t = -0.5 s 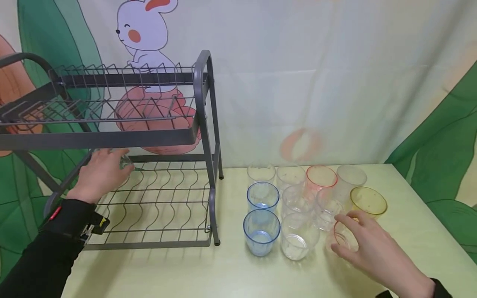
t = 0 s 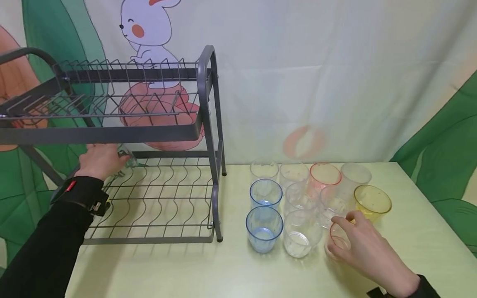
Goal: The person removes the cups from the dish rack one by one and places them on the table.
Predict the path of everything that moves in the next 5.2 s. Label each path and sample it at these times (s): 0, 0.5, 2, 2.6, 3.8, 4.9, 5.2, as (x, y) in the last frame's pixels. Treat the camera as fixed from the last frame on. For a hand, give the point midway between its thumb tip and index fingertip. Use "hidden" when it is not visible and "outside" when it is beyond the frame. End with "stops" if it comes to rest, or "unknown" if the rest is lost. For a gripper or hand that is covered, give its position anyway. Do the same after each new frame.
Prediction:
clear faceted cup: (123, 159) (125, 157) (136, 162) (160, 175) (207, 206) (255, 222) (256, 224)
left hand: (134, 144) (134, 153) (140, 152) (155, 164) (195, 188) (236, 205) (236, 207)
right hand: (316, 223) (315, 219) (317, 218) (297, 217) (271, 215) (255, 223) (254, 222)

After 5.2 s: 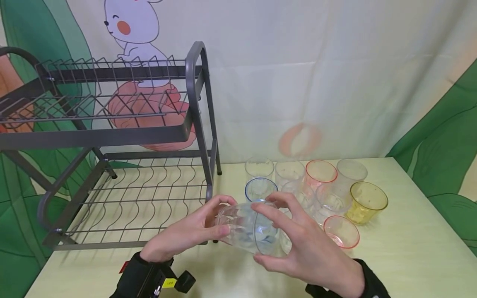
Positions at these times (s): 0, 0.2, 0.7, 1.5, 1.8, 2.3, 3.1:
clear faceted cup: (248, 227) (251, 227) (259, 226) (366, 208) (384, 216) (381, 234) hidden
left hand: (230, 208) (231, 208) (232, 208) (207, 199) (207, 200) (209, 202) unknown
right hand: (247, 224) (249, 222) (257, 220) (345, 203) (364, 207) (355, 220) unknown

